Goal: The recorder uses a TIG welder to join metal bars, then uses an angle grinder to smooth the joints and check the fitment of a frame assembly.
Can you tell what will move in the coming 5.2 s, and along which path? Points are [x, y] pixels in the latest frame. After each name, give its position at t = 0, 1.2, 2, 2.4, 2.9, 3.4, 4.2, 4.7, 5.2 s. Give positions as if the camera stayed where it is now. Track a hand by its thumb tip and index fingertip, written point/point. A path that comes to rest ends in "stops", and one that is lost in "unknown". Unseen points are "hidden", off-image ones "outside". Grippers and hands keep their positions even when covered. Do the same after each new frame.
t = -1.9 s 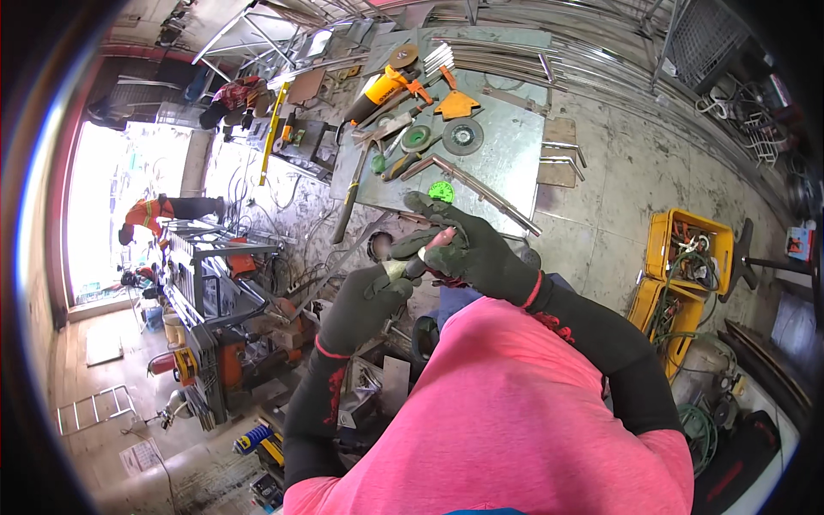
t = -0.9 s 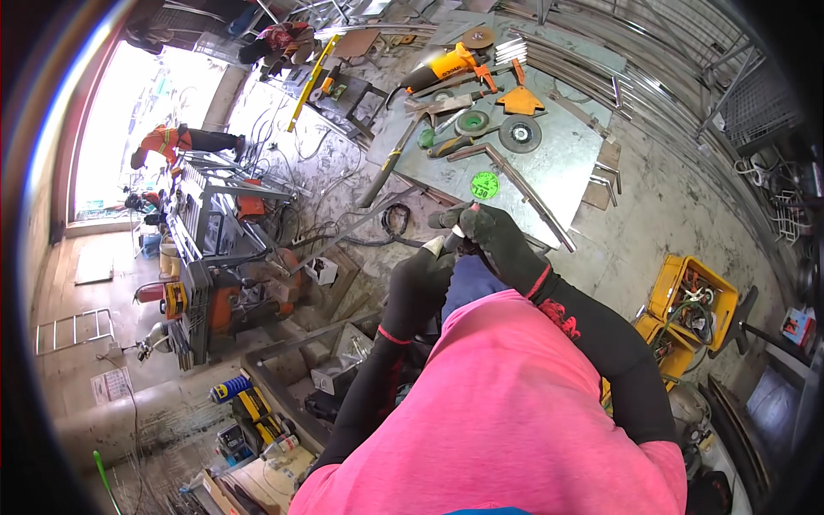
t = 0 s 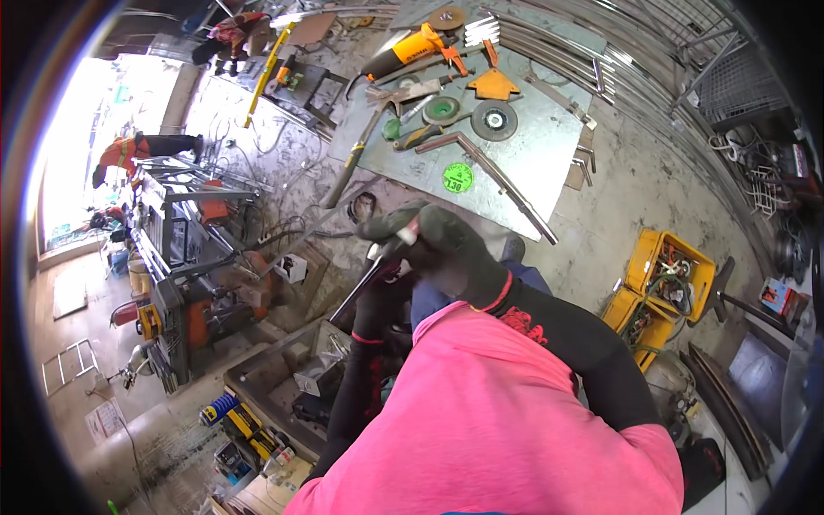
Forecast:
bent L-shaped steel tube: [496, 174] [496, 174] [491, 168] [560, 188] [632, 248] [614, 178] [552, 103] [557, 107] [557, 107]
bent L-shaped steel tube: [566, 45] [566, 45] [566, 45] [566, 45] [566, 45] [566, 45] [566, 45] [564, 44] [610, 83]
flat notched metal strip: [560, 99] [560, 99] [560, 99] [560, 99] [557, 96] [513, 126] [486, 165] stops
dark rectangular welding glass: [364, 286] hidden hidden hidden hidden hidden hidden [590, 108] [656, 167]
left hand: [409, 269]/[395, 248] [427, 212]/[420, 212] [418, 232]/[419, 226] [464, 160]/[463, 145] [541, 84]/[529, 76] [474, 118]/[466, 113] [468, 162]/[456, 143] stops
right hand: [405, 223]/[378, 226] [538, 375]/[549, 365] [533, 224]/[539, 196] [584, 259]/[590, 241] [617, 318]/[629, 308] [613, 251]/[626, 238] [584, 154]/[601, 132] [592, 76]/[600, 68] [659, 137]/[646, 136]

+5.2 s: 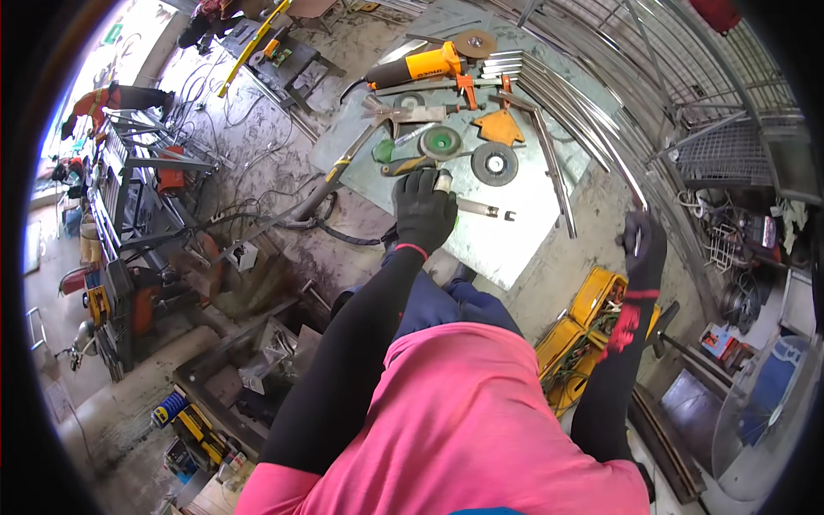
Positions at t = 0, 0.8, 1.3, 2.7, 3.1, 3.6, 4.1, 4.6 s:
bent L-shaped steel tube: [613, 157] [563, 286] [556, 284] [512, 257] [521, 254] [471, 229] [480, 231] [470, 228]
flat notched metal strip: [469, 206] [470, 215] [457, 224] [455, 228] [459, 230] hidden hidden hidden
dark rectangular welding glass: [631, 239] [581, 348] [587, 343] hidden [555, 286] [504, 266] [509, 255] [507, 259]
left hand: [451, 200]/[445, 177] [437, 214]/[447, 200] [434, 218]/[444, 203] [438, 223]/[443, 202] [438, 230]/[445, 210] [466, 232]/[471, 216] [485, 243]/[492, 225] [434, 231]/[435, 213]
right hand: [641, 213]/[629, 208] [594, 330]/[589, 318] [593, 323]/[586, 318] [589, 269]/[563, 270] [589, 258]/[556, 253] [537, 236]/[510, 229] [514, 240]/[518, 229] [510, 238]/[515, 235]

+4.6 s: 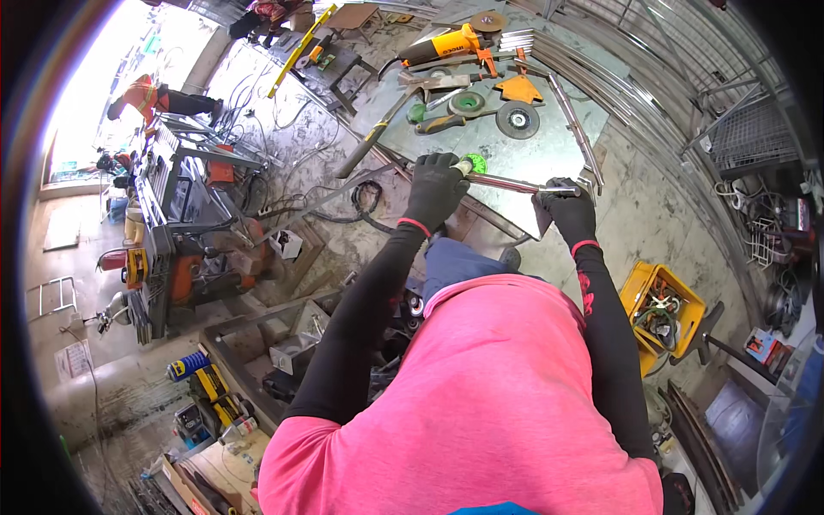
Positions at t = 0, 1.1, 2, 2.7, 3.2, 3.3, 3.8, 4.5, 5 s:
bent L-shaped steel tube: [502, 183] [498, 175] [502, 177] [533, 170] [536, 166] [535, 168] stops
slim silver-white pen: [443, 99] [443, 99] [443, 99] [443, 99] [459, 92] [457, 91] [495, 174] [497, 189] [499, 185]
left hand: [467, 184]/[467, 167] [466, 185]/[464, 170] [468, 202]/[462, 193] [433, 112]/[428, 111] [445, 104]/[439, 104] [450, 110]/[438, 108] [496, 195]/[492, 204] [486, 216]/[488, 228] [450, 119]/[426, 123]
right hand: [542, 193]/[547, 191] [536, 169]/[550, 172] [534, 169]/[555, 152] [542, 163]/[522, 167] [547, 162]/[525, 167] [547, 163]/[523, 168] [529, 163]/[515, 168] [511, 159]/[503, 167] [516, 155]/[505, 164]

